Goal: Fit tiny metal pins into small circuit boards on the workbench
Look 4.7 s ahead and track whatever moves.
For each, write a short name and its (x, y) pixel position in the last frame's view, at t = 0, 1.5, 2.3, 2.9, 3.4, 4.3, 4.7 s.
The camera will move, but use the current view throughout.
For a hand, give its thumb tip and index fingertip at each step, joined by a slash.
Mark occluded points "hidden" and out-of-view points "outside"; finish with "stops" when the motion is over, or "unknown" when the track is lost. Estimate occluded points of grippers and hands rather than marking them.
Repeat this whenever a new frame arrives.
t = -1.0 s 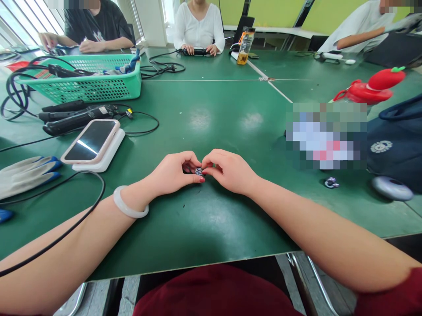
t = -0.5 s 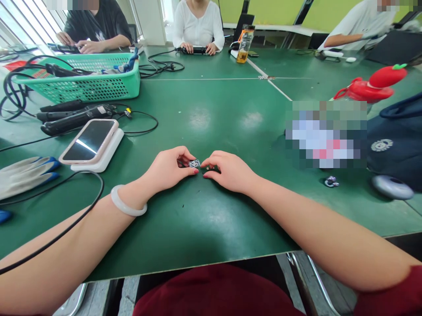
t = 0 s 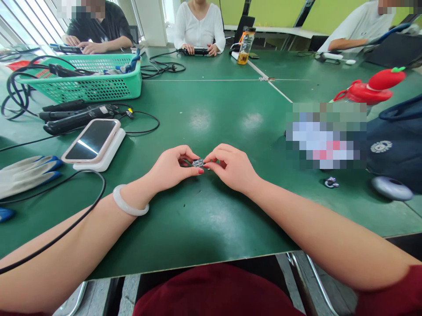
small circuit board: (198, 163) (199, 165) (199, 167) (198, 167) (198, 167) (198, 162) (148, 141)
tiny silver metal clip: hidden (208, 169) (207, 161) (200, 167) (200, 167) (199, 162) hidden
left hand: (205, 172)/(195, 163) (205, 174)/(196, 165) (204, 177)/(196, 168) (205, 177)/(197, 169) (205, 176)/(196, 167) (204, 168)/(210, 161) (150, 144)/(154, 141)
right hand: (207, 163)/(206, 165) (212, 165)/(210, 170) (214, 160)/(213, 165) (205, 165)/(203, 169) (207, 163)/(203, 166) (196, 172)/(206, 172) (213, 152)/(217, 161)

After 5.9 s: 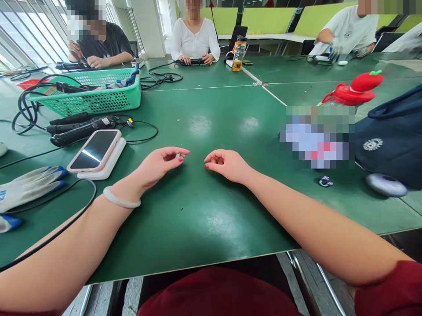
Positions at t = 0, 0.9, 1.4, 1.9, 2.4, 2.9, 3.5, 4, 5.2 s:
small circuit board: (178, 156) (186, 162) (187, 166) (196, 167) (196, 168) (195, 172) (196, 179) (191, 167) (191, 166)
left hand: (184, 159)/(187, 154) (192, 164)/(195, 162) (195, 165)/(197, 166) (196, 174)/(203, 161) (198, 176)/(204, 161) (199, 179)/(204, 158) (199, 185)/(207, 177) (197, 171)/(200, 165) (193, 173)/(198, 164)
right hand: (205, 166)/(207, 165) (198, 181)/(198, 183) (203, 168)/(203, 172) (201, 165)/(201, 170) (200, 166)/(203, 173) (198, 171)/(200, 174) (203, 182)/(203, 182) (202, 177)/(204, 180) (198, 181)/(201, 183)

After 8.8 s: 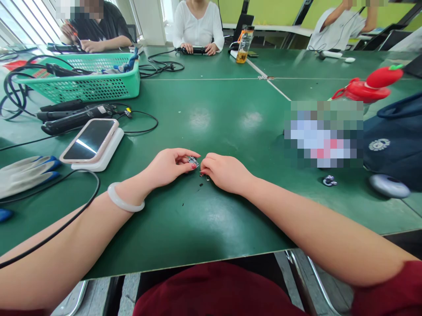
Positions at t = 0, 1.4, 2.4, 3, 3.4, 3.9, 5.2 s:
left hand: (196, 166)/(198, 158) (197, 165)/(198, 158) (203, 176)/(196, 167) (202, 175)/(195, 166) (202, 177)/(195, 166) (202, 176)/(194, 165) (200, 166)/(195, 159)
right hand: (203, 169)/(205, 172) (201, 170)/(205, 171) (200, 162)/(199, 167) (200, 162)/(199, 166) (200, 163)/(199, 167) (199, 165)/(199, 168) (202, 173)/(201, 176)

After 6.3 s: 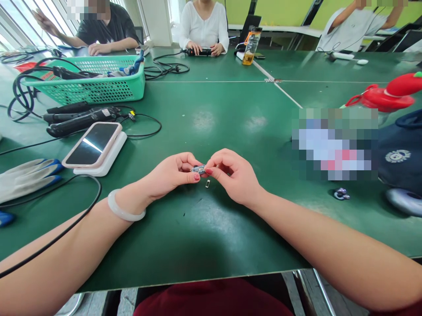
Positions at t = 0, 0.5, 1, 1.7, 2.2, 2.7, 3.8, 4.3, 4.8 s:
tiny silver metal clip: (208, 183) (208, 183) (208, 183) (213, 176) (203, 175) (202, 170) hidden hidden hidden
right hand: (207, 168)/(207, 173) (209, 172)/(204, 173) (207, 191)/(207, 184) (219, 172)/(220, 177) (209, 171)/(207, 176) (208, 172)/(207, 168) (216, 163)/(215, 167) stops

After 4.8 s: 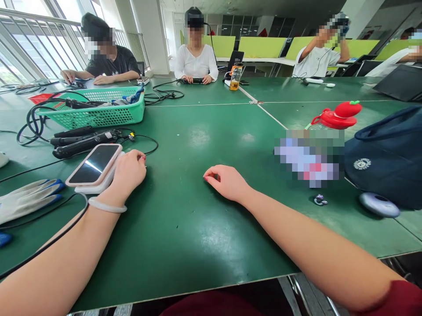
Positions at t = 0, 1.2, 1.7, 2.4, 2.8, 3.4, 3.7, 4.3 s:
small circuit board: hidden (189, 177) (190, 180) (195, 183) (194, 181) (194, 184) stops
left hand: (143, 159)/(145, 159) (189, 179)/(191, 178) (193, 180)/(194, 176) (194, 185)/(198, 175) (195, 183)/(199, 175) (195, 188)/(200, 175) stops
right hand: (208, 178)/(206, 181) (202, 190)/(201, 192) (206, 176)/(199, 175) (198, 183)/(202, 188) (197, 183)/(202, 189) (197, 185)/(203, 190) (197, 186)/(201, 189) (202, 180)/(201, 188)

